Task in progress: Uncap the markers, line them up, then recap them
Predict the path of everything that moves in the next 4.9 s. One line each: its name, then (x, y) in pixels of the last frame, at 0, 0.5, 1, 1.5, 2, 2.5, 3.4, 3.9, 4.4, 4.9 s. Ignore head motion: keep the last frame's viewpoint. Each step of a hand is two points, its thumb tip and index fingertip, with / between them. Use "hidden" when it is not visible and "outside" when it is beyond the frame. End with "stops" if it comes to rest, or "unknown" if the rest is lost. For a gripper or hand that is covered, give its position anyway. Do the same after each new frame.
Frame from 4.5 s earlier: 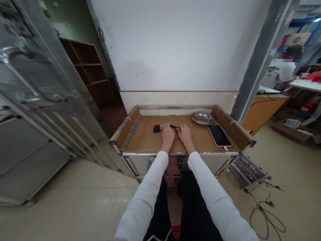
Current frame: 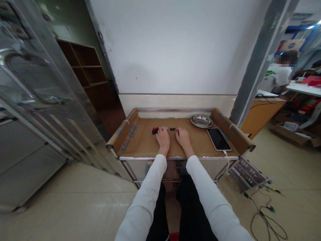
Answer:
black marker: (157, 133) (161, 130) (171, 129) (174, 130) (172, 130) (176, 130) stops
left hand: (166, 130)/(165, 129) (166, 129)/(167, 127) (171, 131)/(173, 127) (174, 129)/(170, 123) (165, 126)/(164, 122) (171, 130)/(172, 128) (171, 132)/(174, 131) stops
right hand: (177, 132)/(175, 132) (178, 133)/(175, 133) (179, 133)/(176, 130) (176, 132)/(174, 132) (174, 133)/(172, 132) (182, 128)/(179, 125) (177, 133)/(176, 131) (178, 133)/(175, 131) (182, 132)/(179, 132) (181, 133)/(179, 132)

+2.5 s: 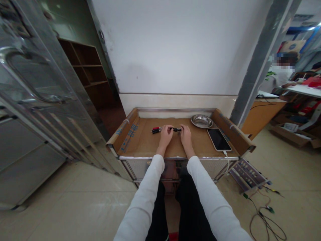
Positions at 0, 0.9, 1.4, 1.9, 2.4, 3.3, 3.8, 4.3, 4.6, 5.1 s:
black marker: (157, 132) (157, 132) (157, 132) (157, 132) (157, 132) (157, 132) (159, 131) (166, 128) (172, 129) (174, 128)
left hand: (172, 130)/(173, 128) (171, 132)/(174, 131) (174, 134)/(175, 134) (173, 133)/(173, 133) (172, 133)/(174, 133) (163, 133)/(160, 130) (161, 132)/(161, 130) (167, 130)/(167, 129) (174, 131)/(175, 129) (173, 128)/(170, 122)
right hand: (182, 128)/(179, 125) (177, 133)/(176, 131) (178, 133)/(175, 131) (182, 132)/(179, 132) (182, 133)/(179, 132) (180, 133)/(178, 129) (175, 135)/(173, 135) (178, 133)/(176, 130) (177, 131)/(176, 129) (176, 132)/(174, 131)

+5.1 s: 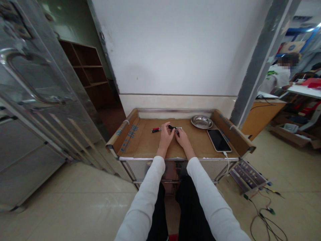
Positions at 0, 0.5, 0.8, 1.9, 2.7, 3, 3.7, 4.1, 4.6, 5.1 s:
left hand: (173, 129)/(170, 123) (168, 128)/(167, 125) (175, 134)/(176, 134) (174, 132)/(174, 132) stops
right hand: (176, 132)/(174, 131) (178, 130)/(175, 129) (184, 128)/(183, 125) (176, 133)/(173, 133) (176, 133)/(173, 132) (176, 133)/(173, 131) (177, 134)/(173, 131) (179, 135)/(174, 130) (178, 135)/(174, 131) (181, 133)/(178, 132)

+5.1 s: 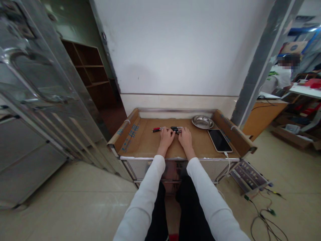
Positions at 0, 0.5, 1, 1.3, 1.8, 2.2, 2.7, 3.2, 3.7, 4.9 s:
black marker: (157, 131) (157, 131) (159, 130) (160, 130) (172, 130) (175, 130) (174, 130) (172, 130) (172, 131) (175, 132)
left hand: (174, 132)/(173, 133) (172, 132)/(172, 133) (164, 133)/(162, 129) (162, 133)/(162, 130) (174, 132)/(176, 129) (174, 129)/(172, 123) (168, 127)/(169, 124) (164, 127)/(166, 124) (163, 128)/(165, 126) (171, 133)/(174, 132)

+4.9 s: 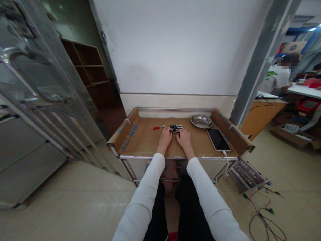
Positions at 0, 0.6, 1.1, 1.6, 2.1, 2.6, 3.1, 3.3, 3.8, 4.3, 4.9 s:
red marker: (159, 127) (159, 127) (159, 127) (159, 127) (160, 128) (175, 129) (175, 128) (175, 129) (174, 130) (176, 134) (175, 133)
left hand: (170, 133)/(173, 131) (173, 134)/(173, 133) (171, 134)/(172, 134) (163, 132)/(160, 126) (161, 132)/(160, 130) (171, 129)/(173, 128) (173, 128)/(172, 124) (172, 127)/(171, 124) (170, 129)/(170, 127) (171, 134)/(172, 133) (173, 134)/(173, 133)
right hand: (179, 134)/(177, 132) (179, 134)/(177, 132) (180, 134)/(178, 133) (181, 133)/(179, 133) (181, 133)/(179, 133) (178, 132)/(177, 126) (178, 132)/(175, 131) (178, 132)/(175, 131) (179, 130)/(176, 129) (182, 128)/(181, 126) (180, 129)/(179, 128)

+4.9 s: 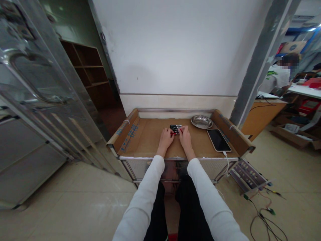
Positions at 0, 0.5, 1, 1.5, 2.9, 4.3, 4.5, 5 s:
left hand: (173, 134)/(173, 133) (172, 133)/(173, 133) (173, 134)/(174, 134) (170, 132)/(171, 132) (165, 132)/(165, 131) (173, 135)/(175, 134) (174, 134)/(176, 132) (172, 130)/(174, 127)
right hand: (180, 129)/(180, 129) (176, 134)/(173, 133) (178, 133)/(177, 133) (182, 132)/(181, 132) (184, 133)/(184, 132) (179, 134)/(178, 133) stops

